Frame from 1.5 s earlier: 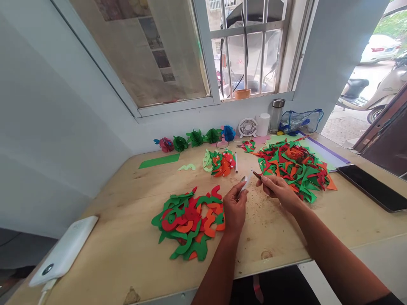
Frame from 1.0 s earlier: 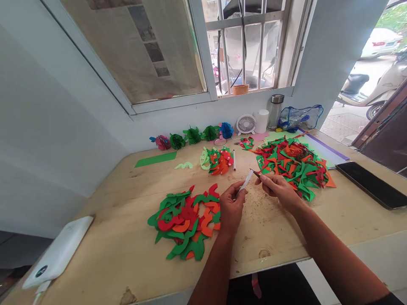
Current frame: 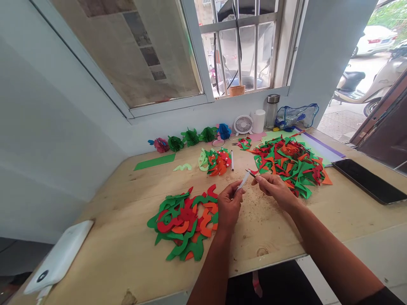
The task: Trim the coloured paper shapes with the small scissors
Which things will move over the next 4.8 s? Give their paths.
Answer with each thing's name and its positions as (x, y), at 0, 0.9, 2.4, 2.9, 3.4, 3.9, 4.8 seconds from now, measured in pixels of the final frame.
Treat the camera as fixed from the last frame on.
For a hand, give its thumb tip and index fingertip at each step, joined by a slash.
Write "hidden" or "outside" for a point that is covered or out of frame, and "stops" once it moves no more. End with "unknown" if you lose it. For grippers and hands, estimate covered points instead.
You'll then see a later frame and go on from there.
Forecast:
small blue-handled cutters: (253, 174) (253, 174) (251, 178) (251, 180) stops
right hand: (256, 177)/(253, 188) (255, 179)/(255, 187) (252, 183)/(255, 189) (250, 185)/(252, 190) stops

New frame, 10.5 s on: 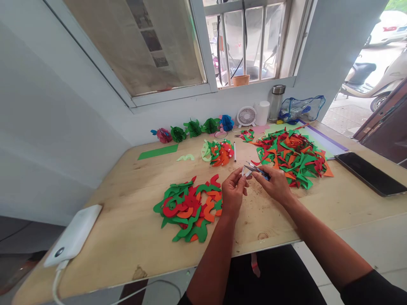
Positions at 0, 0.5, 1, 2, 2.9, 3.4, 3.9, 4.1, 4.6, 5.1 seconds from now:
small blue-handled cutters: (258, 170) (255, 173) (255, 173) (254, 173) (255, 173) (258, 169) (260, 171) (260, 171) (262, 170) (266, 170)
left hand: (248, 176)/(244, 166) (248, 177)/(246, 169) (249, 178)/(249, 173) (251, 178)/(251, 176) (250, 178)/(251, 173) (250, 177)/(250, 170) (253, 180)/(252, 169) (253, 180)/(253, 169) (255, 182)/(251, 169) (252, 179)/(252, 177)

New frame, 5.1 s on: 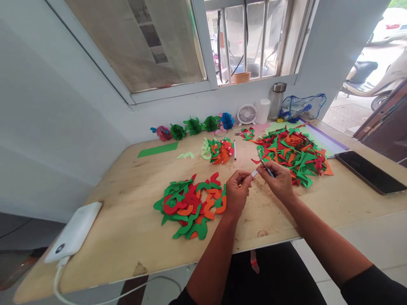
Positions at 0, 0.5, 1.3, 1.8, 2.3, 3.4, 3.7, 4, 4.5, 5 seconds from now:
small blue-handled cutters: (266, 169) (264, 171) (256, 169) (256, 170) (256, 171) (262, 165) (266, 163) (266, 163) (253, 172) (248, 177)
coil of thin wire with white wrapper: (253, 175) (250, 171) (244, 168) (246, 169) (245, 171) (252, 182) (259, 178) (261, 178) hidden hidden
left hand: (252, 177)/(252, 175) (249, 176)/(250, 172) (240, 171)/(240, 169) (242, 171)/(241, 169) (242, 171)/(242, 169) (257, 181)/(257, 174) (272, 189)/(279, 182) (268, 190)/(277, 190) (234, 168)/(237, 166) (236, 171)/(238, 170)
right hand: (258, 170)/(259, 174) (256, 173)/(256, 172) (253, 173)/(253, 175) (252, 175)/(251, 174) (252, 174)/(252, 175) (258, 169)/(261, 166) (262, 167)/(265, 165) (262, 166)/(265, 165) (249, 177)/(254, 173) (245, 182)/(250, 178)

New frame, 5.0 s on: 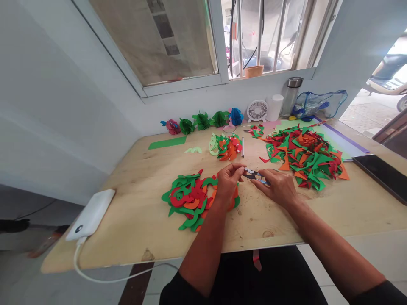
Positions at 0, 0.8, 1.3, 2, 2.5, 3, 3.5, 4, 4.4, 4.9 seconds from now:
left hand: (244, 169)/(246, 168) (240, 165)/(241, 168) (245, 171)/(243, 165) (245, 175)/(245, 164) (242, 170)/(237, 158) (244, 175)/(245, 157) (246, 177)/(249, 158) stops

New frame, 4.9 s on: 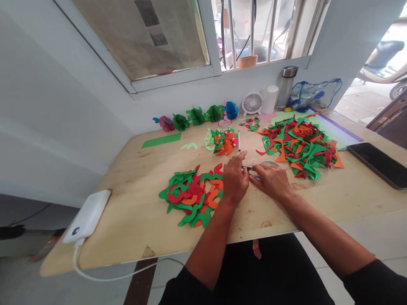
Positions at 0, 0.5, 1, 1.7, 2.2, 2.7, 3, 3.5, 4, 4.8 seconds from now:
small blue-handled cutters: (253, 173) (253, 172) (252, 171) (268, 172) (269, 174) (282, 184) (282, 184) (282, 184) (282, 184) hidden
short piece of thin wire: (242, 167) (241, 166) (234, 163) (232, 162) (237, 165) (243, 165) (243, 165) (217, 156) (213, 159) (220, 156)
orange wavy paper shape: hidden hidden hidden hidden hidden hidden hidden (228, 193) (229, 192) (229, 180)
left hand: (243, 171)/(248, 152) (238, 169)/(241, 152) (237, 164)/(231, 152) (235, 164)/(229, 152) (240, 165)/(232, 153) (244, 166)/(236, 151) (244, 166)/(237, 152) (214, 157)/(209, 153) (211, 157)/(206, 153) (216, 157)/(213, 153)
right hand: (249, 174)/(256, 174) (247, 175)/(256, 173) (247, 174)/(255, 173) (262, 173)/(270, 172) (264, 173)/(269, 171) (248, 169)/(247, 171) (244, 167)/(246, 171) (240, 166)/(241, 167) (235, 178)/(230, 170) (236, 165)/(236, 157)

